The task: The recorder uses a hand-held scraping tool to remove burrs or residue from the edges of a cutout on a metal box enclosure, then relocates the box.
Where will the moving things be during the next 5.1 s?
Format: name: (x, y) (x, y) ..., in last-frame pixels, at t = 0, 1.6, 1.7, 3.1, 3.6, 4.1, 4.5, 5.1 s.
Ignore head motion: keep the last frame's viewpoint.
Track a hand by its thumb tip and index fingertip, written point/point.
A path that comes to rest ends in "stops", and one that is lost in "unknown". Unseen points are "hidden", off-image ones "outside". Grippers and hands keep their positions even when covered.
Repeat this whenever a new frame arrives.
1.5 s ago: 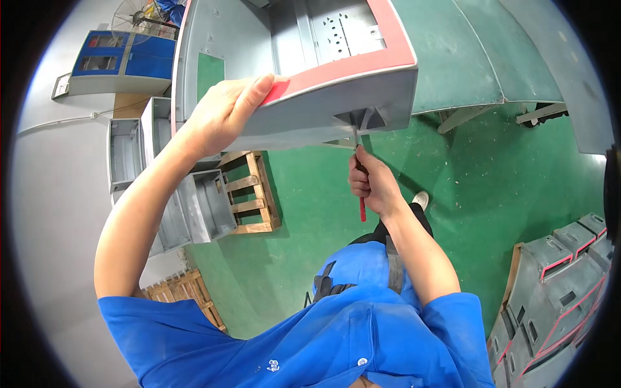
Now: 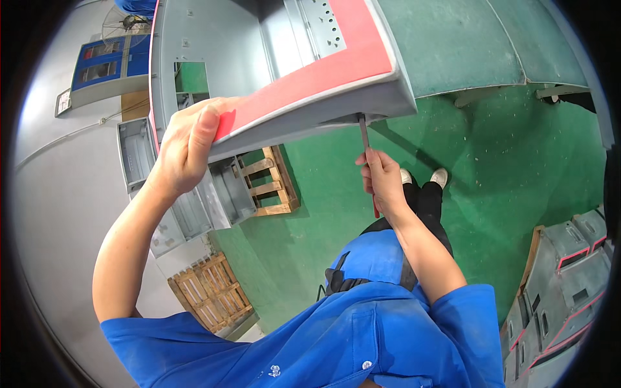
gray metal enclosure with red-taped rim: (277, 73) (274, 85) (276, 84) (280, 92) stops
red-handled metal file: (370, 163) (371, 174) (370, 171) (388, 170) (387, 173) (383, 165) stops
left hand: (211, 112)/(240, 105) (210, 109)/(238, 106) (210, 108)/(238, 105) (212, 106)/(242, 104) (212, 106)/(244, 104) (208, 104)/(238, 103) (202, 100)/(232, 100) (206, 102)/(242, 101)
right hand: (369, 150)/(359, 162) (366, 154)/(361, 167) (366, 149)/(361, 162) (383, 148)/(375, 162) (381, 147)/(375, 164) (376, 140)/(372, 156) stops

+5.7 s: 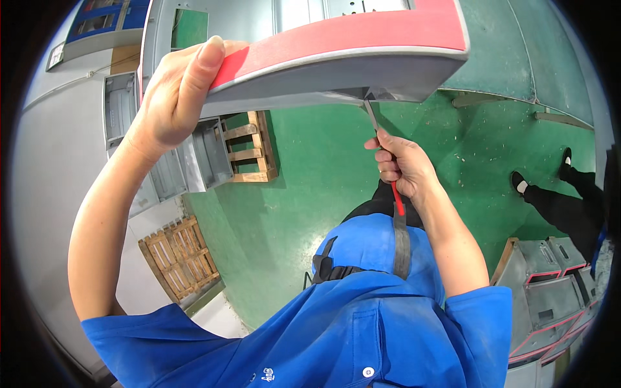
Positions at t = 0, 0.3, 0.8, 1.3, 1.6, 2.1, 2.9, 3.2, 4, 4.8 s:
gray metal enclosure with red-taped rim: (296, 48) (298, 49) (299, 50) (299, 51) (299, 50) (301, 44) (304, 47) (304, 48) (313, 33) (324, 30)
red-handled metal file: (385, 155) (388, 157) (391, 158) (390, 156) (390, 154) (381, 157) (375, 146) (371, 147) (365, 151) (360, 146)
left hand: (214, 43)/(250, 54) (213, 44)/(251, 51) (214, 43)/(248, 51) (209, 43)/(245, 51) (209, 43)/(247, 53) (211, 49)/(250, 52) (213, 42)/(244, 52) (213, 42)/(241, 54) (210, 45)/(244, 55) (203, 48)/(236, 56)
right hand: (382, 129)/(373, 146) (380, 124)/(371, 141) (387, 131)/(378, 147) (384, 129)/(376, 146) (383, 126)/(375, 144) (376, 130)/(367, 145) (375, 123)/(361, 135) (370, 123)/(356, 134) (363, 122)/(351, 136) (362, 121)/(349, 133)

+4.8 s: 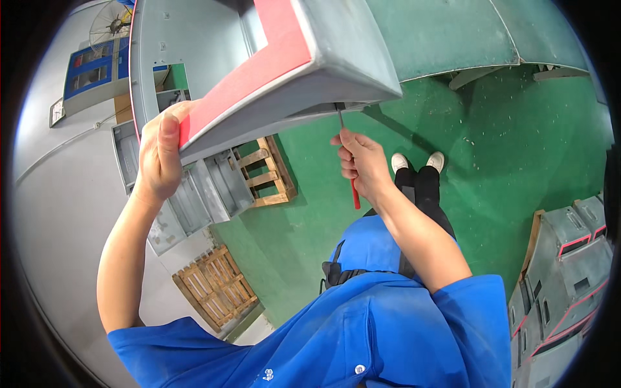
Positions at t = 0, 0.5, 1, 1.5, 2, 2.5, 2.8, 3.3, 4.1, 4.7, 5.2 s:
gray metal enclosure with red-taped rim: (267, 66) (261, 67) (261, 69) (262, 74) (260, 76) (255, 79) (254, 79) (252, 83) (255, 71) (262, 70) (266, 62)
red-handled metal file: (348, 157) (354, 154) (352, 153) (365, 158) (361, 155) (377, 152) (371, 150) (391, 179) (386, 151) (383, 129) (384, 142)
right hand: (344, 132)/(336, 147) (351, 131)/(340, 146) (351, 133)/(340, 148) (364, 137)/(351, 147) (355, 142)/(355, 143) (368, 147)/(367, 140) (366, 145)/(365, 130) (379, 161)/(375, 154) (383, 144)/(383, 141) (386, 142)/(384, 137) (373, 133)/(374, 129)

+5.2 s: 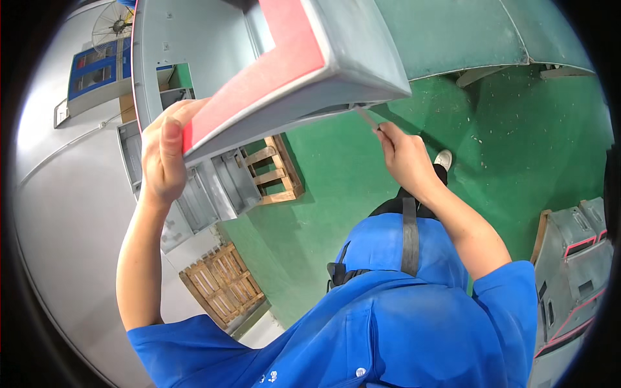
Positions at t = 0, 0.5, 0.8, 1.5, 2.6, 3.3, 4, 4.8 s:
gray metal enclosure with red-taped rim: (272, 63) (275, 67) (280, 66) (279, 73) (278, 74) (272, 76) (270, 81) (267, 81)
red-handled metal file: (392, 143) (392, 202) (384, 144) (375, 152) (376, 149) (373, 147) (381, 157) (366, 150)
left hand: (169, 118)/(210, 106) (165, 122)/(204, 106) (162, 125)/(196, 106) (156, 128)/(193, 109) (159, 123)/(194, 103) (163, 126)/(198, 107) (162, 120)/(199, 107) (158, 118)/(195, 107)
right hand: (381, 134)/(382, 129) (379, 184)/(376, 175) (377, 144)/(377, 137) (368, 153)/(369, 131) (370, 144)/(369, 132) (369, 145)/(368, 132) (375, 146)/(371, 134) (362, 136)/(358, 123)

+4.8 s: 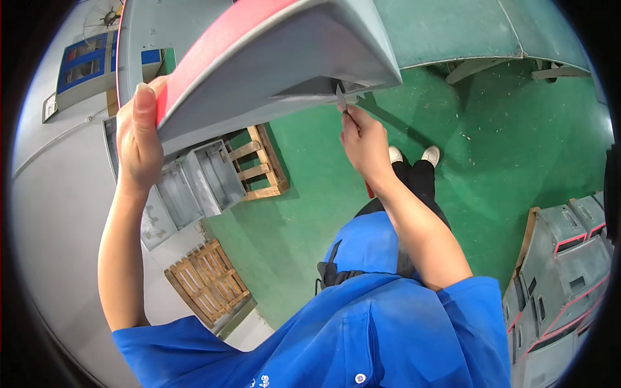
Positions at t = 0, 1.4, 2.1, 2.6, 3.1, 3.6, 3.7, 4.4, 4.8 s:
gray metal enclosure with red-taped rim: (252, 56) (257, 51) (270, 29) (271, 30) (275, 26) (282, 19) (281, 20) (279, 15) (280, 13)
red-handled metal file: (354, 138) (356, 136) (353, 133) (396, 143) (397, 138) (398, 136) (397, 138) (402, 145) (398, 139)
left hand: (135, 91)/(176, 85) (146, 100)/(188, 90) (160, 93)/(215, 84) (175, 97)/(226, 90) (175, 103)/(230, 96) (193, 111)/(236, 77) (190, 112)/(235, 78) (190, 112)/(236, 79) (190, 115)/(232, 73)
right hand: (350, 123)/(346, 110) (348, 129)/(348, 113) (346, 137)/(347, 118) (388, 123)/(393, 116) (397, 127)/(395, 112) (396, 119)/(395, 105) (396, 119)/(395, 107) (399, 123)/(398, 111) (395, 126)/(393, 114)

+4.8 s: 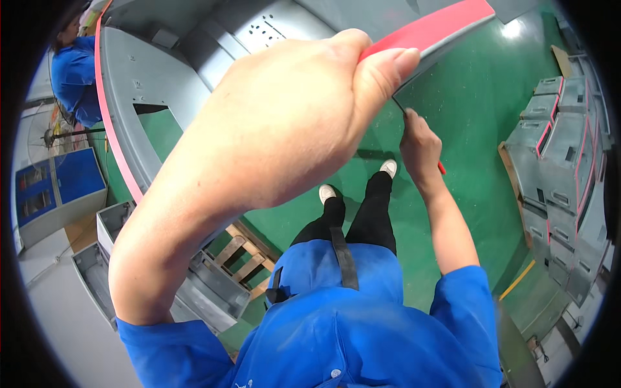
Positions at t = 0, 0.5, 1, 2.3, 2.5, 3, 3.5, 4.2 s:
gray metal enclosure with red-taped rim: (262, 63) (264, 63) (262, 25) stops
red-handled metal file: (418, 133) (423, 140) (430, 149) hidden hidden (336, 304) (332, 244) (404, 246)
pink tape-wrapped scraper blade: hidden hidden hidden outside outside outside (218, 193) (411, 286)
left hand: (409, 70)/(364, 63) (402, 63)/(351, 86) (416, 78)/(367, 88) (186, 21)/(188, 18) (205, 0)/outside (189, 0)/(194, 1) (216, 196)/(220, 195) (388, 272)/(393, 267)
right hand: (410, 125)/(406, 115) (417, 131)/(417, 128) (429, 142)/(425, 137) (388, 233)/(386, 234) (366, 283)/(360, 286) (355, 285)/(353, 288) (341, 234)/(337, 233) (402, 249)/(395, 245)

